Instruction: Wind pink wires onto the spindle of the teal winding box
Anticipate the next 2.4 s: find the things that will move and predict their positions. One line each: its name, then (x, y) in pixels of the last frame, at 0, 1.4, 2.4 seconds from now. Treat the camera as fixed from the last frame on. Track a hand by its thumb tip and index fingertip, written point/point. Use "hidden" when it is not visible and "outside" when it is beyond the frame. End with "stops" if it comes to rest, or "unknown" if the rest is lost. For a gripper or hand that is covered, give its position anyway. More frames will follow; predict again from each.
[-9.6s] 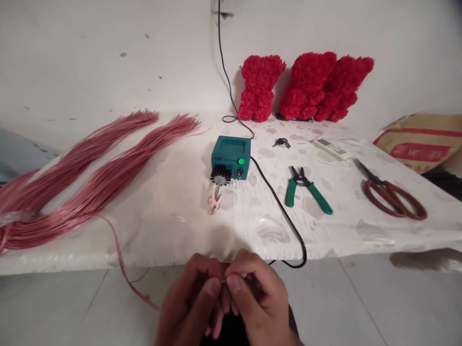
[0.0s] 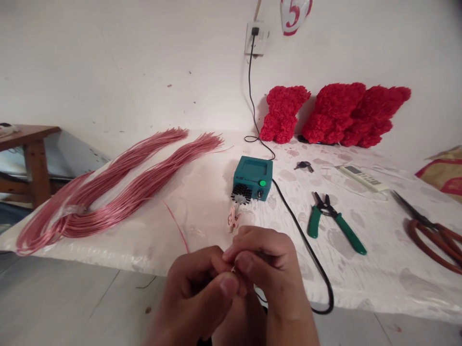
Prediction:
single pink wire: (185, 241) (173, 265) (165, 283)
left hand: (240, 273)/(238, 291) (236, 326)/outside outside
right hand: (232, 256)/(223, 261) outside/(237, 327) outside

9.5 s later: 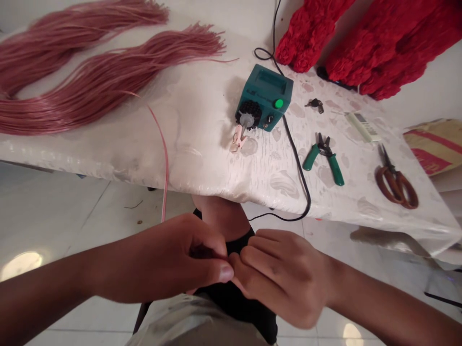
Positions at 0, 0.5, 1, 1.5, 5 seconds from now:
left hand: (223, 268)/(200, 287) (227, 257)/(215, 278) (216, 254)/(202, 278) (214, 270)/(216, 293) (205, 263)/(204, 289)
right hand: (238, 272)/(239, 276) (234, 263)/(239, 293) (235, 266)/(245, 279) (240, 276)/(250, 289) (233, 274)/(241, 302)

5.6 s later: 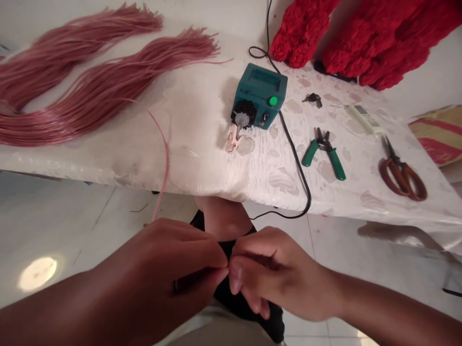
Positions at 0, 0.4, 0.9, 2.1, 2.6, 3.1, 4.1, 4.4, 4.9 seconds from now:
right hand: (229, 271)/(238, 295) (242, 257)/(254, 270) (226, 251)/(232, 278) (239, 267)/(250, 277) (231, 273)/(250, 301) (257, 249)/(249, 257) unknown

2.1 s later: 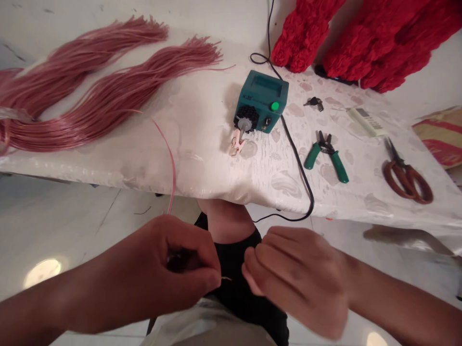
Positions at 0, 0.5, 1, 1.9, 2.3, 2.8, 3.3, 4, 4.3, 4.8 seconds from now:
single pink wire: (173, 194) (169, 198) (168, 190) hidden hidden hidden (156, 185) (178, 164) (179, 157) (185, 156)
left hand: (203, 269)/(200, 287) (214, 270)/(216, 288) (211, 257)/(211, 271) unknown
right hand: (244, 268)/(255, 279) (236, 273)/(255, 302) (261, 250)/(254, 258) unknown

